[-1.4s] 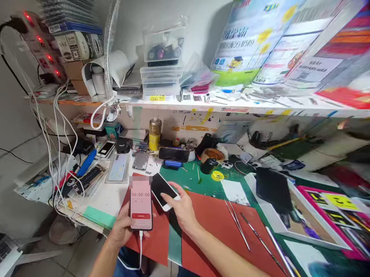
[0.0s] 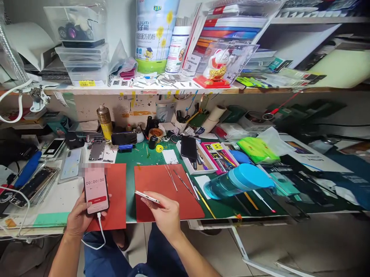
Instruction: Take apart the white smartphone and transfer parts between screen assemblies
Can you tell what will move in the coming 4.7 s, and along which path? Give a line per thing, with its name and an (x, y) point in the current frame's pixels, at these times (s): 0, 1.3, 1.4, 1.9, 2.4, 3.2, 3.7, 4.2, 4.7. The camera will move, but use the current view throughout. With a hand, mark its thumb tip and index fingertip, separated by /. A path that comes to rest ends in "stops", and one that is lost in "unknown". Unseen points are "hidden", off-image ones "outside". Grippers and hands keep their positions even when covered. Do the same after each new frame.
white smartphone: (147, 198) (135, 222) (134, 221) (133, 224) (125, 238) (122, 232) (118, 235) (123, 232) (123, 237)
phone with pink timer screen: (96, 189) (67, 211) (70, 207) (69, 206) (68, 212) stops
left hand: (91, 202)/(96, 183) (71, 220)/(64, 210) (72, 221)/(64, 210) (73, 218)/(63, 203) (123, 236)/(131, 220) (110, 213)/(111, 195) (122, 219)/(110, 200) unknown
right hand: (144, 198)/(143, 194) (132, 209)/(134, 205) (132, 209)/(133, 205) (130, 209)/(130, 204) (120, 227)/(121, 221) (130, 260)/(127, 248) (129, 269)/(123, 246) (134, 261)/(126, 250) (136, 250)/(134, 263)

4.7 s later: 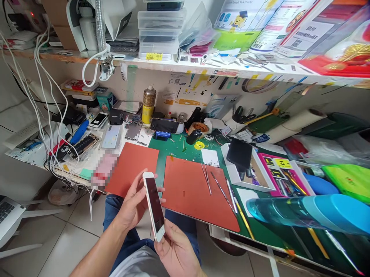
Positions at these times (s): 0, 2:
left hand: (146, 187)/(144, 168) (25, 238)/(21, 236)

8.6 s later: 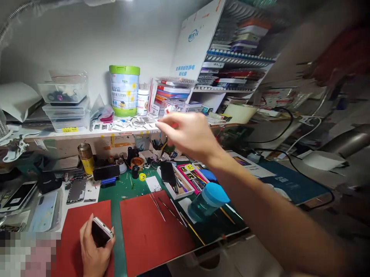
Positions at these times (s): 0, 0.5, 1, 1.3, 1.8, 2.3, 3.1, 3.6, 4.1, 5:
white smartphone: (101, 232) (106, 229) (104, 237) (92, 252) outside outside outside outside (96, 244) (101, 246)
small metal razor blade: hidden hidden hidden (144, 243) (119, 213) (114, 206) (121, 208) (133, 237) (142, 230) (142, 230)
left hand: (112, 228)/(92, 214) (111, 231)/(93, 217) (116, 237)/(94, 220) (106, 247)/(83, 230) outside outside outside outside/(79, 263) (110, 238)/(86, 227) (114, 246)/(84, 236)
right hand: (159, 126)/(159, 132) (137, 127)/(136, 123) unknown

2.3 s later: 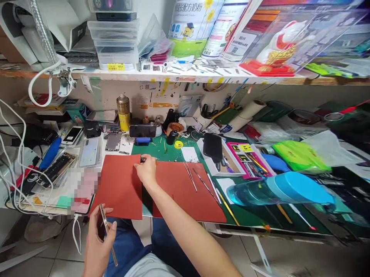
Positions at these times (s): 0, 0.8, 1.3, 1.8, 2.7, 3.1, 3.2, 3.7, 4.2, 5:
white smartphone: (106, 229) (115, 227) (121, 208) (129, 183) (132, 185) (131, 185) (131, 184) (129, 184) (148, 183) (153, 183)
small metal razor blade: (143, 159) (150, 162) (160, 187) (168, 184) (168, 184) (168, 184) (168, 184) (168, 185) (176, 183) (169, 187)
left hand: (112, 219)/(103, 206) (122, 220)/(112, 207) (131, 208)/(116, 190) (141, 182)/(121, 168) (143, 188)/(119, 174) (140, 186)/(119, 172) (140, 186)/(120, 171) (139, 185)/(121, 170) (154, 185)/(138, 166) (159, 184)/(146, 165)
right hand: (137, 164)/(140, 156) (147, 165)/(148, 158) (163, 188)/(155, 185) (153, 156)/(155, 154) (66, 91)/(73, 98) (95, 119)/(99, 124) (124, 143)/(127, 149) (173, 186)/(169, 187) (179, 186)/(174, 183) (177, 194)/(167, 185)

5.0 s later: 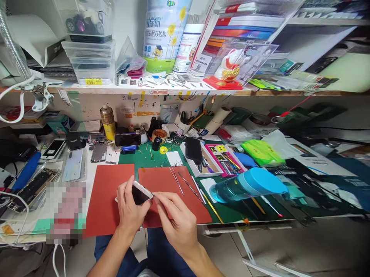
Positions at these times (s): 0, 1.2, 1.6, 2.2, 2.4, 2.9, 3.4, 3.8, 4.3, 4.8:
white smartphone: (140, 194) (138, 196) (133, 200) (135, 200) (134, 199) (132, 200) (130, 199) (130, 200) (128, 198) (127, 200)
small metal razor blade: (154, 196) (151, 195) (147, 201) (146, 199) (146, 200) (145, 200) (143, 204) (142, 202) (139, 205) (139, 204)
left hand: (146, 194)/(132, 176) (146, 192)/(132, 173) (140, 203)/(140, 197) (137, 202)/(141, 198) (137, 201)/(141, 196) (134, 202)/(139, 199) (133, 202)/(136, 198) (132, 203)/(135, 195) (123, 205)/(133, 195) (121, 203)/(131, 196)
right hand: (163, 203)/(152, 195) (151, 196)/(148, 190) (152, 202)/(144, 201) (149, 199)/(143, 200) (153, 202)/(143, 199) (147, 202)/(142, 203) (148, 205)/(139, 204) (148, 204)/(139, 202) (147, 208)/(136, 205) (146, 206)/(136, 204)

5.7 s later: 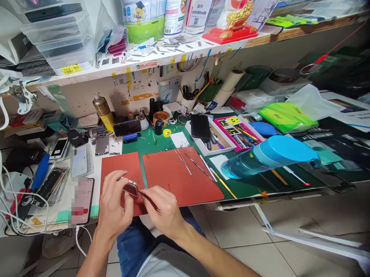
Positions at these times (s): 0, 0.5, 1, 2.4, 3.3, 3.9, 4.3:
white smartphone: (130, 188) (130, 188) hidden (131, 200) (131, 208) stops
small metal razor blade: (142, 192) (142, 193) (142, 194) (139, 205) (146, 217) stops
right hand: (147, 195)/(138, 194) (147, 195)/(138, 194) (146, 196)/(139, 195) (138, 208)/(141, 208) (156, 219)/(142, 219) (156, 228)/(140, 223) (153, 226)/(142, 221)

